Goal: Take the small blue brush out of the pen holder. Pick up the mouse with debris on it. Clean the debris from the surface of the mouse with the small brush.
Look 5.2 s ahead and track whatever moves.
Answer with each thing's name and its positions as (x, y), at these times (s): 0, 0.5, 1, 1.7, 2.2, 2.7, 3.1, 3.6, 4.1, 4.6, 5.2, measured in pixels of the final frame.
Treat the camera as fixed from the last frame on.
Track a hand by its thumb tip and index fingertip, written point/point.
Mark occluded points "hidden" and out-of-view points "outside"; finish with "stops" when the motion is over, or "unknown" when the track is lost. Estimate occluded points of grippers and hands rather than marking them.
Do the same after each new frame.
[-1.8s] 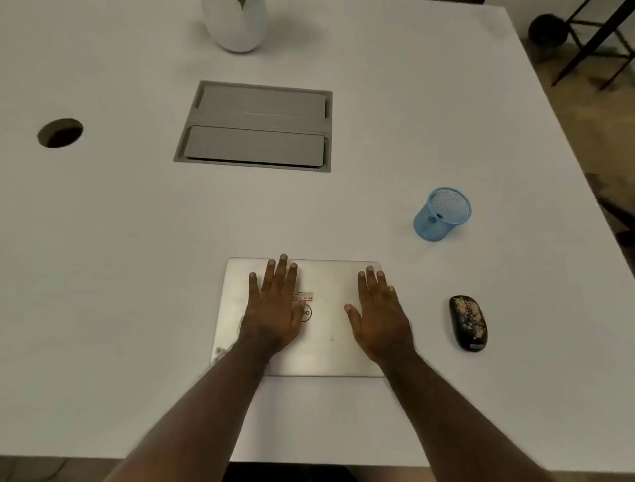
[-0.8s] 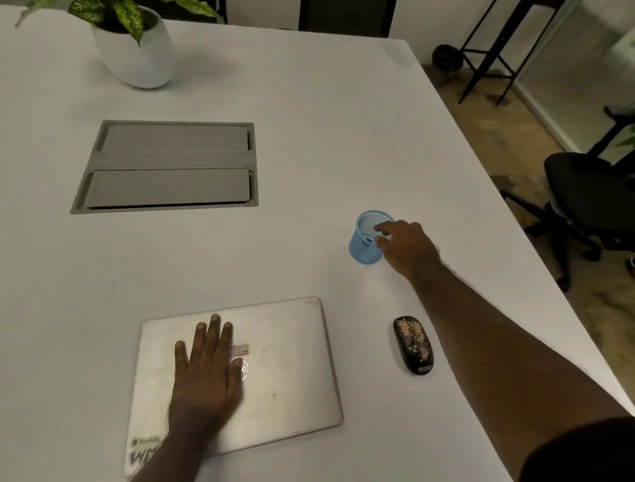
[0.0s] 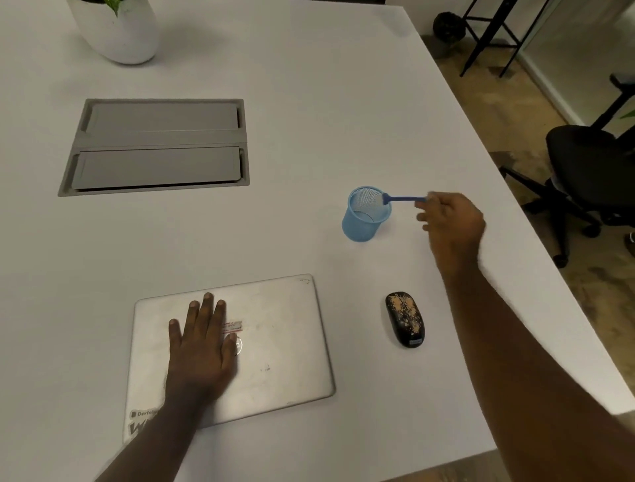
small blue brush: (405, 199) (457, 302) (441, 289) (435, 288) (458, 298) (505, 335) outside outside hidden hidden hidden
black computer mouse: (405, 319) (405, 319) (405, 319) (407, 317) (422, 326) (453, 367) (482, 465) outside outside outside outside
left hand: (228, 338)/(220, 306) (330, 334)/(340, 310) (384, 320)/(384, 313) (389, 312)/(390, 308) (407, 323)/(411, 313) (431, 353)/(449, 349) (459, 439)/(484, 445) outside outside outside outside
right hand: (433, 196)/(426, 197) (462, 335)/(457, 324) (446, 313)/(437, 311) (439, 311)/(430, 308) (461, 324)/(453, 320) (511, 374)/(497, 363) outside outside unknown

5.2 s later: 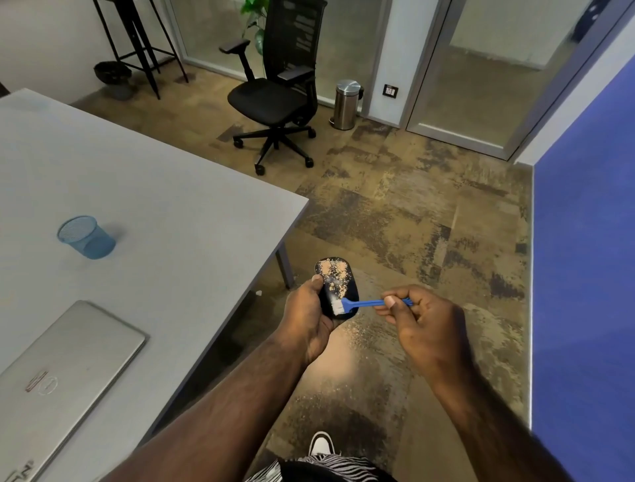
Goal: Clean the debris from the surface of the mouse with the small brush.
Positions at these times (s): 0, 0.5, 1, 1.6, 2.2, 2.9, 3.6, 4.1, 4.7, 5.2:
small blue brush: (370, 303) (401, 274) (398, 286) (408, 280) (405, 276) (404, 267) (402, 259) (404, 262) (426, 251) (412, 289)
black computer mouse: (337, 287) (344, 290) (346, 292) (349, 294) (352, 299) (357, 302) (359, 306) (360, 308) (355, 304) (355, 305)
left hand: (320, 279)/(340, 280) (327, 282)/(344, 280) (329, 285)/(347, 283) (332, 287)/(348, 283) (337, 290)/(354, 286) (341, 294)/(357, 289) (341, 298)/(357, 292) (343, 300)/(357, 295) (338, 294)/(358, 292) (334, 292)/(366, 296)
right hand: (388, 298)/(381, 295) (420, 270)/(414, 267) (419, 280)/(411, 279) (429, 273)/(426, 272) (425, 266)/(422, 266) (422, 257)/(417, 258) (420, 249)/(414, 251) (422, 251)/(414, 253) (449, 244)/(443, 242) (435, 285)/(426, 282)

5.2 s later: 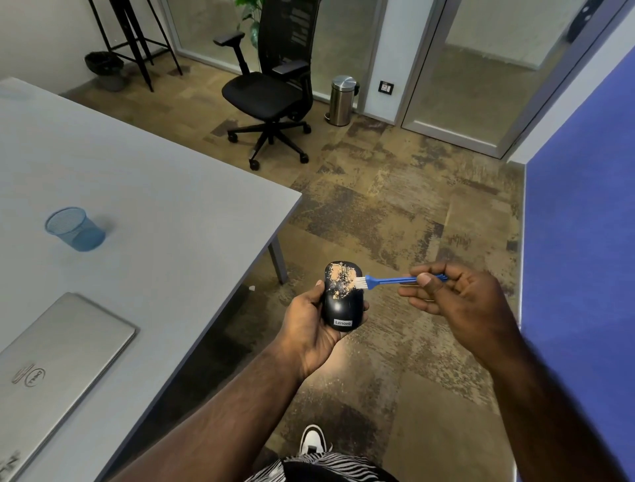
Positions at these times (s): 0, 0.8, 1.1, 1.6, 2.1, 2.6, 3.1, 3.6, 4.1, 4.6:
small blue brush: (398, 280) (402, 274) (409, 261) (417, 259) (408, 268) (408, 255) (402, 254) (399, 256) (415, 261) (412, 268)
black computer mouse: (343, 296) (350, 298) (352, 298) (353, 299) (354, 301) (358, 303) (359, 305) (360, 306) (355, 303) (358, 300)
left hand: (323, 284)/(354, 288) (330, 285)/(367, 292) (333, 285)/(369, 293) (333, 286)/(369, 293) (333, 286)/(369, 294) (336, 289)/(371, 298) (338, 289)/(373, 298) (339, 289)/(373, 299) (336, 288)/(372, 297) (338, 283)/(376, 294)
right hand: (421, 276)/(411, 273) (425, 267)/(417, 265) (431, 254)/(421, 252) (440, 252)/(434, 251) (429, 255)/(425, 254) (427, 243)/(419, 240) (419, 240)/(411, 239) (419, 242)/(410, 241) (438, 247)/(430, 243) (434, 255)/(425, 251)

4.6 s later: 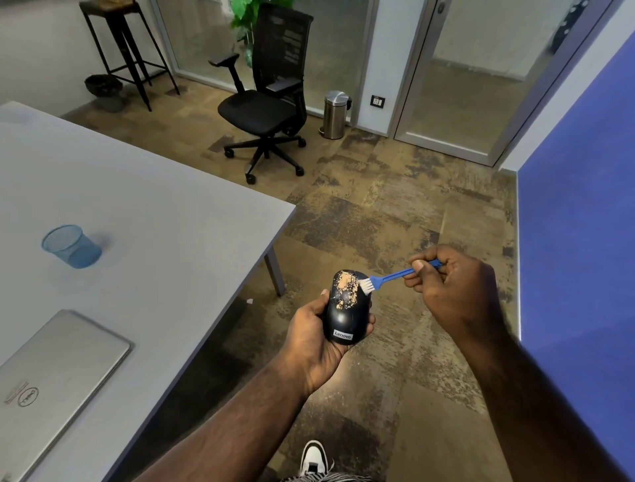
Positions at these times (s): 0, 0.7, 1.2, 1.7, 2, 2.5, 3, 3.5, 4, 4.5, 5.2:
small blue brush: (398, 274) (400, 261) (402, 261) (407, 257) (399, 266) (404, 258) (404, 251) (399, 266) (385, 279) (401, 255) (390, 281)
right hand: (419, 261)/(410, 257) (420, 248)/(413, 244) (418, 248)/(408, 245) (426, 245)/(417, 243) (419, 252)/(411, 253) (422, 246)/(413, 244) (423, 240)/(415, 237) (420, 252)/(413, 250) (404, 264)/(392, 262) (421, 242)/(411, 238) (411, 262)/(401, 262)

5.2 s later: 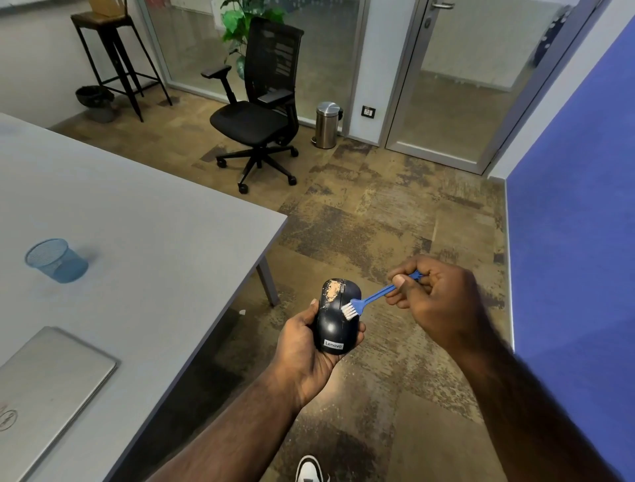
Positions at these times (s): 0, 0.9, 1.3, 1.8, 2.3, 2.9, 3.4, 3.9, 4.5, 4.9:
small blue brush: (379, 294) (372, 310) (385, 302) (394, 280) (352, 307) (357, 270) (380, 276) (384, 272) (379, 279) (376, 281)
black computer mouse: (337, 316) (336, 313) (337, 312) (339, 313) (341, 315) (348, 323) stops
left hand: (319, 302)/(353, 308) (318, 300)/(348, 302) (319, 299)/(348, 299) (319, 300)/(353, 304) (320, 299)/(356, 303) (330, 307)/(361, 312) (333, 307)/(364, 311) (329, 309)/(362, 314) stops
right hand: (400, 275)/(390, 275) (393, 293)/(382, 290) (409, 287)/(398, 283) (415, 267)/(407, 261) (370, 292)/(360, 289) (374, 254)/(366, 254) (396, 259)/(386, 259) (401, 256)/(392, 253) (397, 263)/(387, 262) (394, 264)/(384, 260)

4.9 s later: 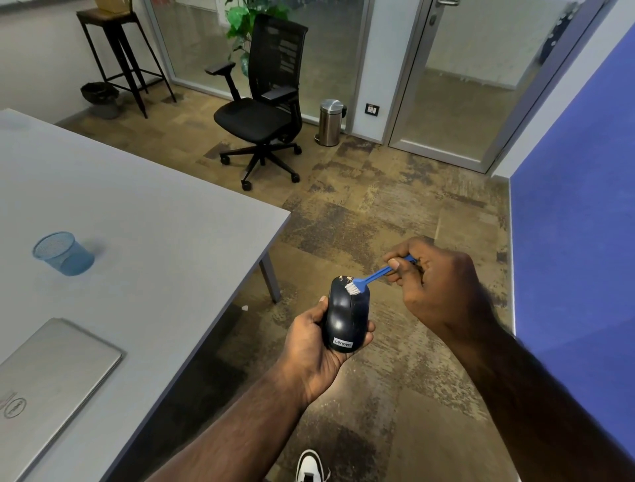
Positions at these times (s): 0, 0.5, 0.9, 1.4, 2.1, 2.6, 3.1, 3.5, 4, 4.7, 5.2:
small blue brush: (378, 273) (373, 266) (377, 262) (360, 268) (371, 269) (371, 271) (374, 263) (370, 278) (376, 276) (369, 281) (373, 286)
black computer mouse: (346, 314) (346, 315) (347, 315) (347, 316) (339, 312) (342, 308) (342, 310) (335, 310) (332, 306) (326, 301) (326, 297)
left hand: (327, 299)/(361, 307) (330, 299)/(362, 306) (330, 299)/(362, 307) (330, 300)/(360, 304) (321, 297)/(354, 303) (322, 293)/(355, 300) (322, 295)/(357, 303) (316, 296)/(351, 303) (314, 293)/(349, 300) (311, 289)/(344, 292) (311, 286)/(343, 286)
right hand: (396, 257)/(387, 253) (390, 249)/(380, 250) (393, 246)/(384, 247) (378, 249)/(369, 251) (389, 251)/(377, 250) (387, 252)/(376, 253) (390, 249)/(381, 249) (386, 256)/(377, 257) (396, 260)/(385, 259) (393, 271)/(382, 268) (397, 273)/(387, 270)

